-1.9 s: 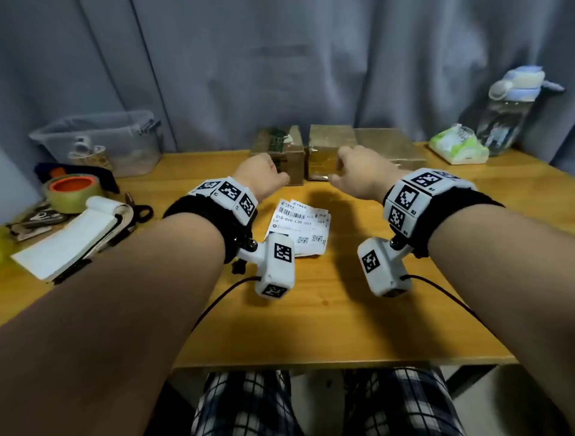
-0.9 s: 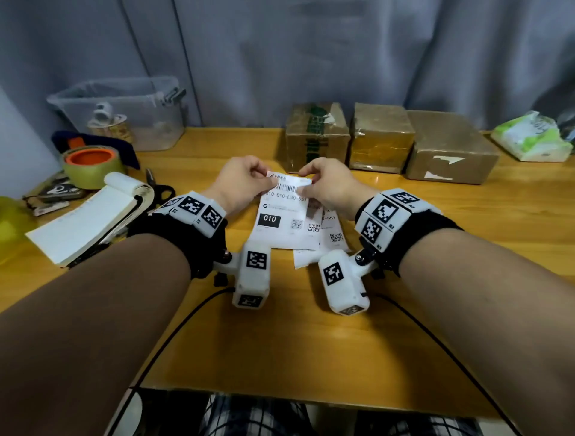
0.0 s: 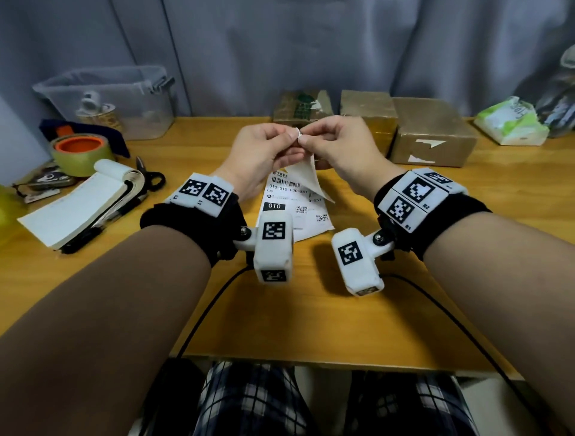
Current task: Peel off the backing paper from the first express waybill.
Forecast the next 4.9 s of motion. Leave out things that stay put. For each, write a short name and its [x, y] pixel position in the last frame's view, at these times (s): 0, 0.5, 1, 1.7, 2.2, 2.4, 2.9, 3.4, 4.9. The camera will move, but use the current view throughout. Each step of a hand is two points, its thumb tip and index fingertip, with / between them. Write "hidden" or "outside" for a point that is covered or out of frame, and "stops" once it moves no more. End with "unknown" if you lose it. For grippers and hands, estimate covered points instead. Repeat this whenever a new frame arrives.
white printed express waybill: [310, 173] [312, 174] [310, 174] [308, 175] [312, 177] [314, 176] [311, 169] [315, 174] [313, 151]
left hand: [296, 133]/[302, 137] [300, 134]/[306, 137] [298, 136]/[306, 136] [301, 138]/[305, 140] [304, 141]/[307, 148] [298, 143]/[303, 148] [287, 151]/[293, 158] [292, 136]/[294, 149] [309, 133]/[308, 145]
right hand: [301, 139]/[299, 135] [309, 138]/[301, 133] [309, 139]/[300, 135] [303, 136]/[297, 138] [305, 136]/[303, 142] [306, 136]/[304, 147] [314, 134]/[309, 142] [303, 140]/[293, 145] [312, 126]/[308, 140]

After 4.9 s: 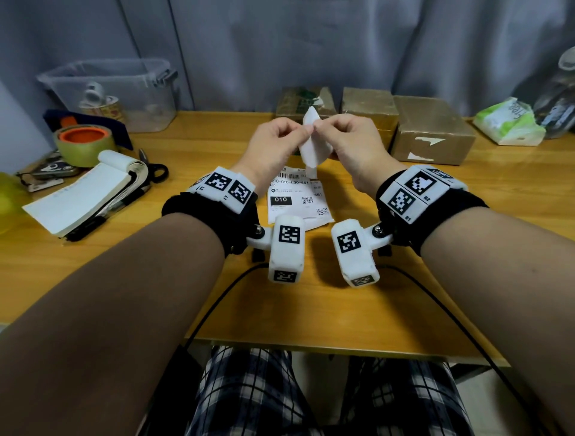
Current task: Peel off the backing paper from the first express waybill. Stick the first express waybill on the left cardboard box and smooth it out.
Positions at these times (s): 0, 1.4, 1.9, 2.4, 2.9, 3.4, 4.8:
white printed express waybill: [315, 144] [321, 122] [330, 125] [338, 119] [336, 119] [358, 103] [389, 114]
translucent white backing paper: hidden [283, 123] [290, 138] [299, 130] [291, 136] [289, 124] [310, 193]
left hand: [312, 127]/[310, 139] [261, 113]/[258, 117] [274, 124]/[268, 136] [286, 130]/[283, 124] [265, 129]/[270, 122] [262, 124]/[255, 114] [313, 176]/[315, 177]
right hand: [314, 121]/[311, 134] [340, 110]/[338, 117] [355, 108]/[349, 110] [369, 100]/[362, 100] [365, 100]/[361, 107] [395, 86]/[393, 86] [412, 87]/[398, 98]

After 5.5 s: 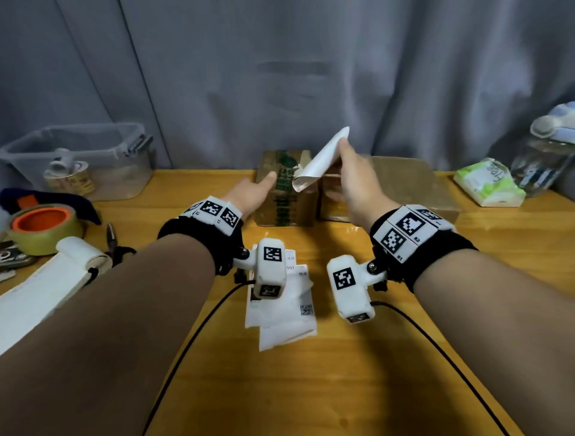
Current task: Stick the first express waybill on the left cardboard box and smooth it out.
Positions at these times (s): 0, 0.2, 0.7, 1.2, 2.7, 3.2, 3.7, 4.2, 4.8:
white printed express waybill: [321, 162] [320, 160] [329, 154] [345, 148] [416, 227] [386, 224] [391, 236] [383, 243] [385, 242]
cardboard box with green-printed tape: [285, 189] [285, 186] [286, 191] [292, 195] [384, 281] stops
left hand: [280, 169]/[268, 192] [276, 176]/[270, 196] [256, 165]/[260, 187] [276, 178]/[270, 190] [413, 256]/[396, 229] [372, 210]/[377, 222] [367, 222]/[363, 205] [365, 221]/[360, 228] [365, 220]/[358, 228]
right hand: [340, 137]/[323, 150] [340, 136]/[325, 148] [349, 136]/[334, 146] [369, 132]/[351, 143] [432, 205]/[412, 233] [408, 246]/[409, 253] [405, 254]/[398, 249] [406, 256]/[397, 252] [407, 255]/[401, 247]

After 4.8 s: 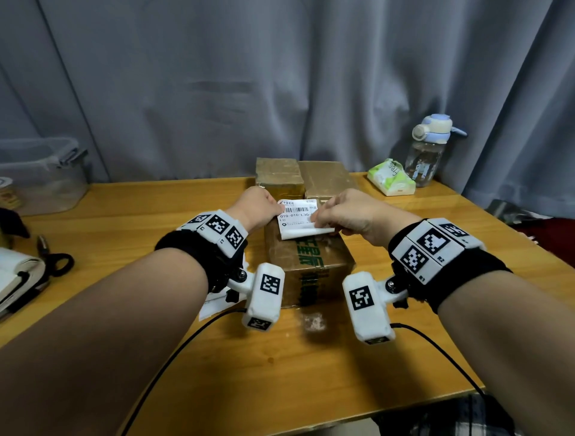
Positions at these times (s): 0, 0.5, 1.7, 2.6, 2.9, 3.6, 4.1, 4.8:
white printed express waybill: [300, 219] [301, 218] [302, 224] [301, 227] [301, 229] [304, 230] [300, 226] [298, 226]
left hand: [285, 205]/[279, 211] [300, 222]/[271, 193] [311, 238]/[294, 192] [306, 242]/[287, 195] [293, 253]/[282, 205] [298, 238]/[303, 227] [314, 247]/[297, 226] [311, 242]/[283, 207]
right hand: [314, 225]/[313, 222] [310, 205]/[305, 223] [311, 232]/[306, 222] [303, 237]/[301, 218] [319, 243]/[309, 224] [314, 228]/[297, 207] [310, 232]/[302, 228] [304, 219]/[310, 198]

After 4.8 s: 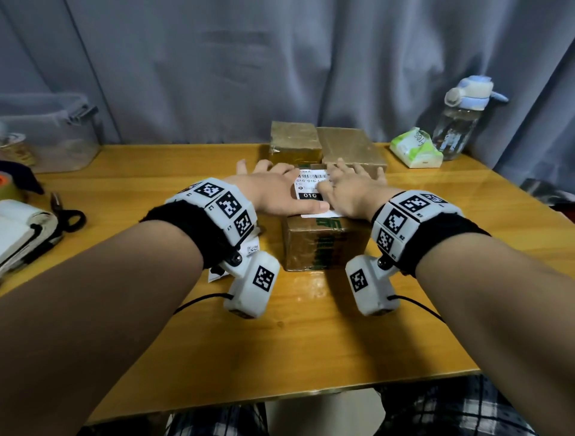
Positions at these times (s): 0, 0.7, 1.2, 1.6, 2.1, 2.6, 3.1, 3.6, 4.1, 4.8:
white printed express waybill: [314, 191] [314, 200] [313, 200] [320, 193] [319, 194] [319, 192] [310, 196] [314, 194] [308, 184] [226, 118]
cardboard box with green-printed tape: [323, 227] [323, 227] [323, 227] [323, 227] [323, 227] [323, 227] [323, 227] [323, 227] [314, 214] [224, 137]
left hand: [327, 207]/[299, 171] [289, 169]/[282, 163] [289, 170]/[285, 166] [294, 160]/[295, 145] [329, 203]/[312, 169] [317, 218]/[292, 165] [293, 186]/[287, 169] [306, 198]/[295, 170] [305, 190]/[303, 185] [214, 118]/[198, 118]
right hand: [321, 184]/[328, 163] [302, 181]/[298, 159] [291, 177]/[296, 161] [326, 173]/[324, 155] [323, 191]/[320, 173] [340, 216]/[340, 181] [298, 189]/[294, 171] [306, 197]/[313, 174] [321, 172]/[319, 164] [223, 152]/[232, 125]

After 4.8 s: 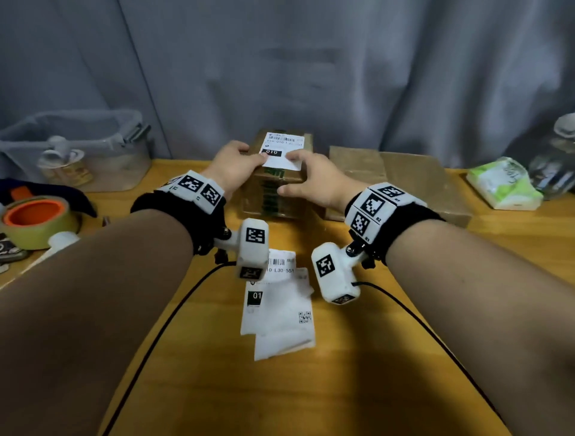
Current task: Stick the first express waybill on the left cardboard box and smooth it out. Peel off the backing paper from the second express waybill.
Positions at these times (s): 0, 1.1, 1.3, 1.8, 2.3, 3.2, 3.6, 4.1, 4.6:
white printed express waybill: [268, 292] [269, 276] [267, 270] [260, 203] [335, 210] [352, 224] [326, 203] [319, 202] [319, 199]
left hand: [269, 152]/[250, 147] [264, 259]/[251, 253] [255, 245]/[250, 250] [243, 162]/[245, 165] [302, 178]/[307, 183] [323, 209]/[326, 217] [316, 190]/[321, 199] [325, 197]/[331, 204] [314, 203]/[320, 208]
right hand: [276, 192]/[287, 157] [291, 266]/[293, 251] [287, 255]/[290, 243] [297, 197]/[304, 174] [347, 170]/[349, 177] [340, 181]/[341, 188] [325, 196]/[330, 200] [323, 202]/[325, 203] [327, 210]/[327, 212]

